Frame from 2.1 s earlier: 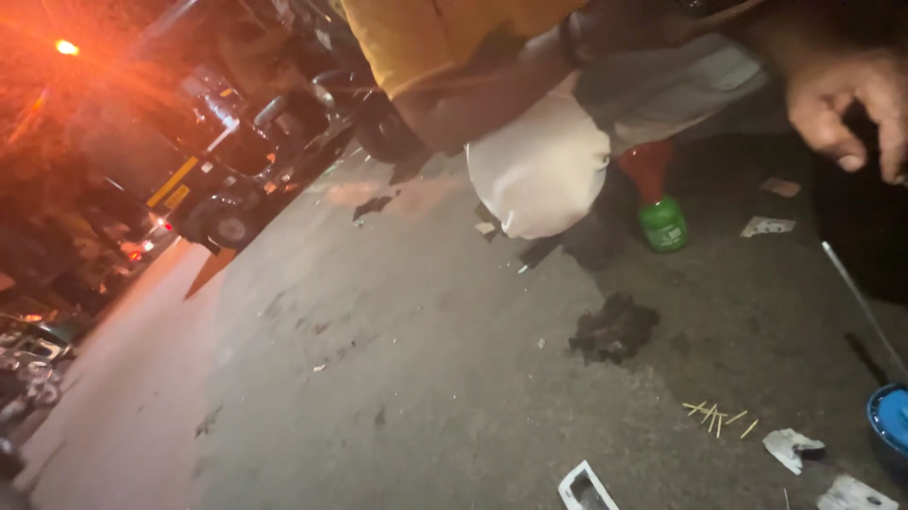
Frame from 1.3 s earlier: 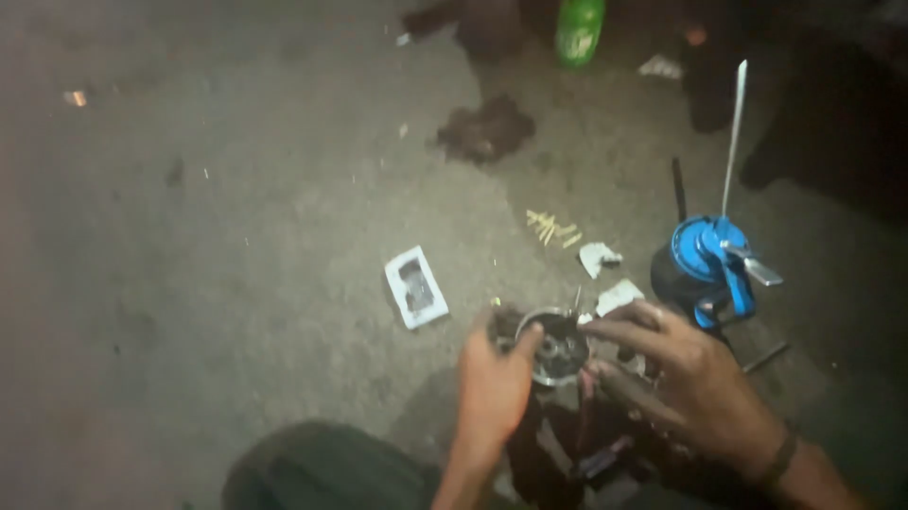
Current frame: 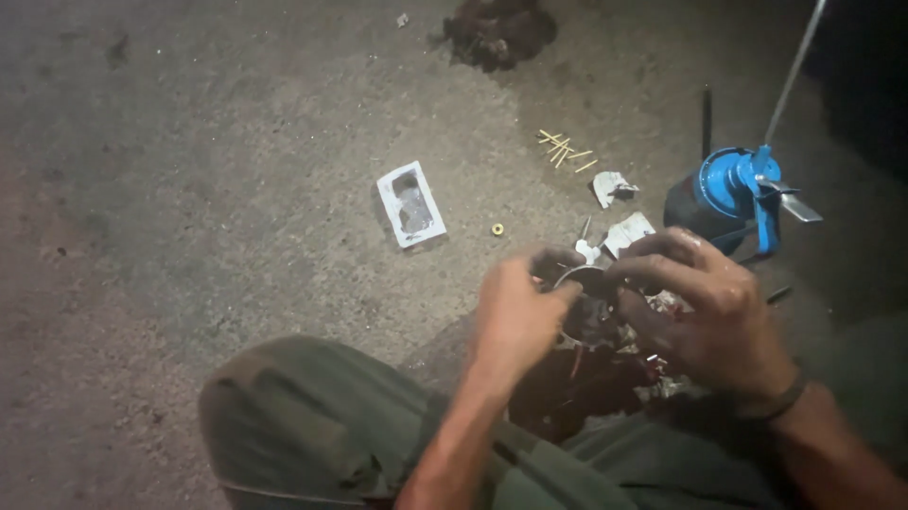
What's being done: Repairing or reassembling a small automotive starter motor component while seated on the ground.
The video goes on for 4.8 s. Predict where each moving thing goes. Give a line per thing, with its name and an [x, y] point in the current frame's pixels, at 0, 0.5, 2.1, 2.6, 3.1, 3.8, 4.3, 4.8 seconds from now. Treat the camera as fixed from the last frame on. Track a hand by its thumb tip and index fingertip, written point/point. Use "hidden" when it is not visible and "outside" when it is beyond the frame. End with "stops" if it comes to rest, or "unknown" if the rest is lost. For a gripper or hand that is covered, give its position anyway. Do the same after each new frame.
round metal starter motor end cap: [589, 302] [591, 281] [483, 268] [558, 240] [561, 240] [585, 250] stops
starter motor brush holder plate: hidden hidden hidden hidden hidden [668, 235] [657, 236] [639, 241]
left hand: [574, 284]/[572, 261] [572, 263]/[563, 241] [456, 230]/[482, 235] [515, 204]/[552, 211] [552, 234]/[561, 216] [558, 230]/[570, 217] [564, 228]/[575, 221] [557, 222]/[579, 220]

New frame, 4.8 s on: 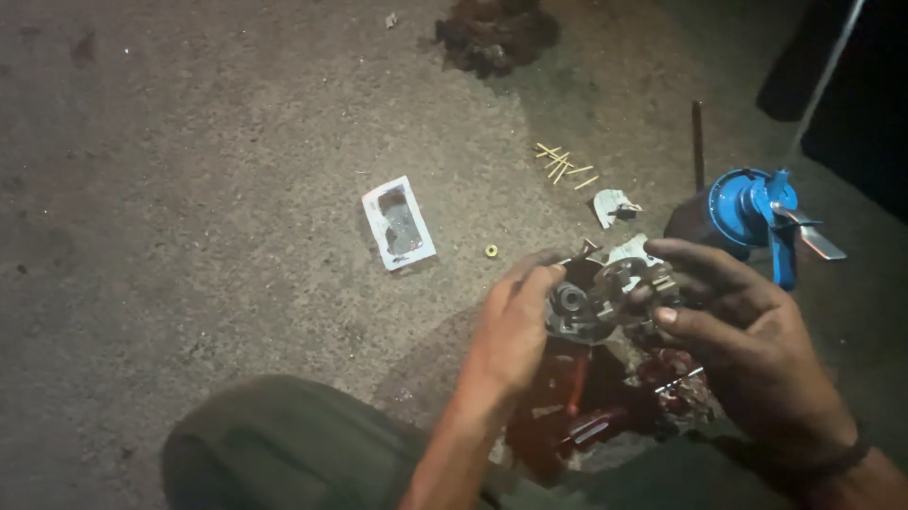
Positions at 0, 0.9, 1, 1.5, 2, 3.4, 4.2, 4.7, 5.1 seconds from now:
round metal starter motor end cap: [577, 300] [590, 313] [591, 314] [606, 313] [612, 317] [593, 312] [602, 326] [583, 312] [575, 309]
starter motor brush holder plate: [637, 292] [638, 285] [638, 286] [674, 292] [654, 279] [626, 306] [607, 318] [587, 312] [579, 311]
left hand: [549, 270]/[572, 262] [561, 278]/[587, 276] [562, 279]/[589, 279] [566, 281]/[593, 271] [574, 281]/[602, 277] [622, 348]/[591, 265] [583, 277]/[604, 276] [557, 270]/[563, 264] [554, 272]/[552, 264]
right hand: [664, 313]/[650, 255] [707, 285]/[683, 284] [698, 291]/[681, 289] [702, 293]/[702, 250] [682, 294]/[679, 267] [655, 312]/[664, 284] [635, 318]/[633, 284] [627, 349]/[629, 320] [607, 355]/[609, 327]

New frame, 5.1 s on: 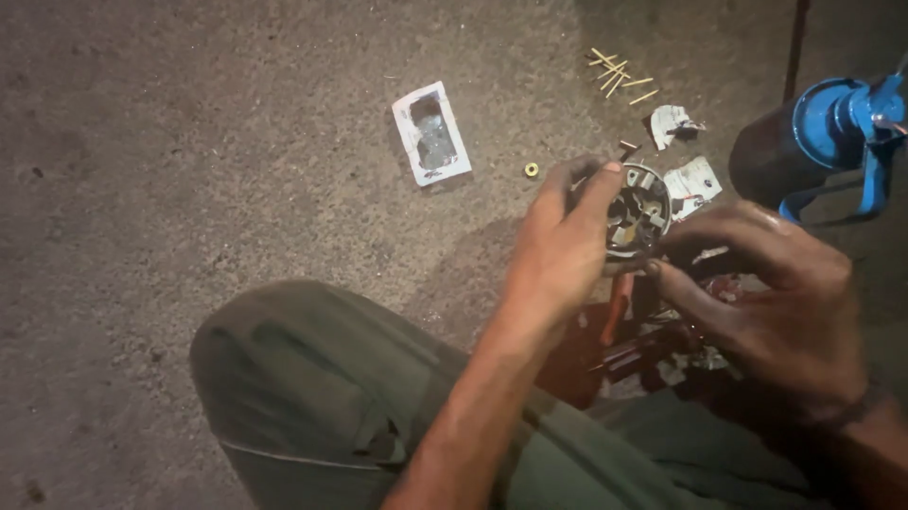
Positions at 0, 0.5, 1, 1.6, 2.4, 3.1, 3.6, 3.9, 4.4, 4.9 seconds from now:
round metal starter motor end cap: [629, 214] [626, 211] [636, 207] [646, 224] [650, 235] [659, 242] [653, 242] [655, 242] [659, 234] [683, 214]
starter motor brush holder plate: [633, 215] [630, 211] [640, 205] [648, 221] [652, 231] [661, 235] [651, 243] [652, 244] [656, 236] [677, 215]
left hand: [611, 168]/[602, 164] [607, 169]/[599, 159] [609, 163]/[628, 150] [621, 178]/[640, 167] [619, 192]/[649, 175] [636, 233]/[655, 177] [632, 234]/[646, 186] [638, 234]/[648, 178] [634, 253]/[639, 171] [628, 210]/[632, 171]
right hand: [661, 265]/[667, 233] [640, 266]/[649, 238] [668, 255]/[671, 235] [694, 225]/[694, 188] [683, 226]/[701, 199] [694, 229]/[703, 201] [688, 256]/[673, 205] [685, 261]/[679, 206] [688, 251]/[687, 196] [702, 235]/[704, 186]

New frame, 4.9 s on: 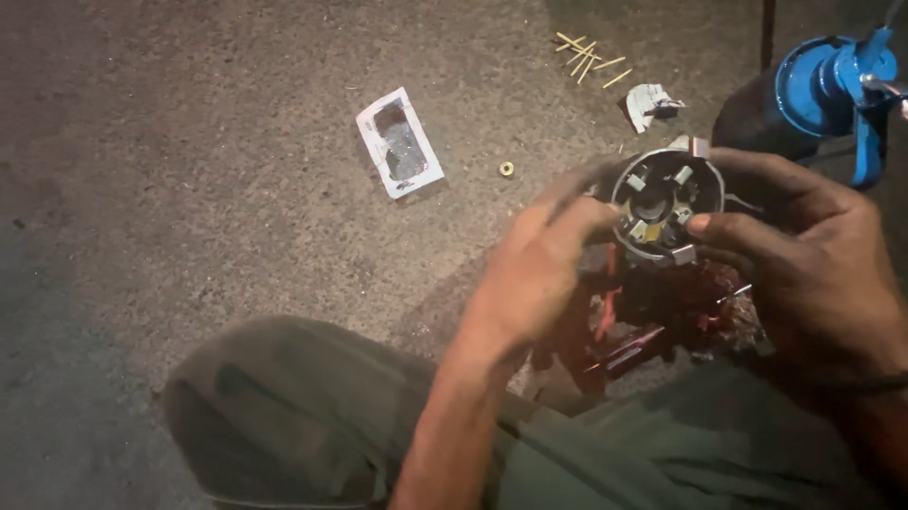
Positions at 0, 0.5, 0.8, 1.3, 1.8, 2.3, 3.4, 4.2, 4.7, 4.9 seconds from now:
round metal starter motor end cap: [667, 205] [649, 214] [637, 197] [618, 233] [607, 237] [606, 235] [607, 252] [593, 243] [579, 267] [583, 263]
starter motor brush holder plate: [661, 207] [645, 216] [633, 198] [614, 234] [602, 236] [604, 233] [601, 248] [587, 237] [578, 261] [577, 260]
left hand: [601, 209]/[611, 162] [580, 214]/[605, 163] [615, 216]/[584, 158] [616, 187]/[591, 158] [600, 191]/[597, 153] [604, 191]/[597, 157] [599, 211]/[593, 173] [588, 218]/[577, 175] [575, 235]/[572, 189] [585, 221]/[578, 174]
right hand: [690, 227]/[691, 170] [679, 240]/[677, 176] [662, 227]/[651, 183] [638, 282]/[629, 236] [689, 285]/[609, 244] [666, 259]/[603, 250] [624, 259]/[611, 250] [621, 255]/[603, 235] [588, 274]/[585, 250] [604, 290]/[595, 258]

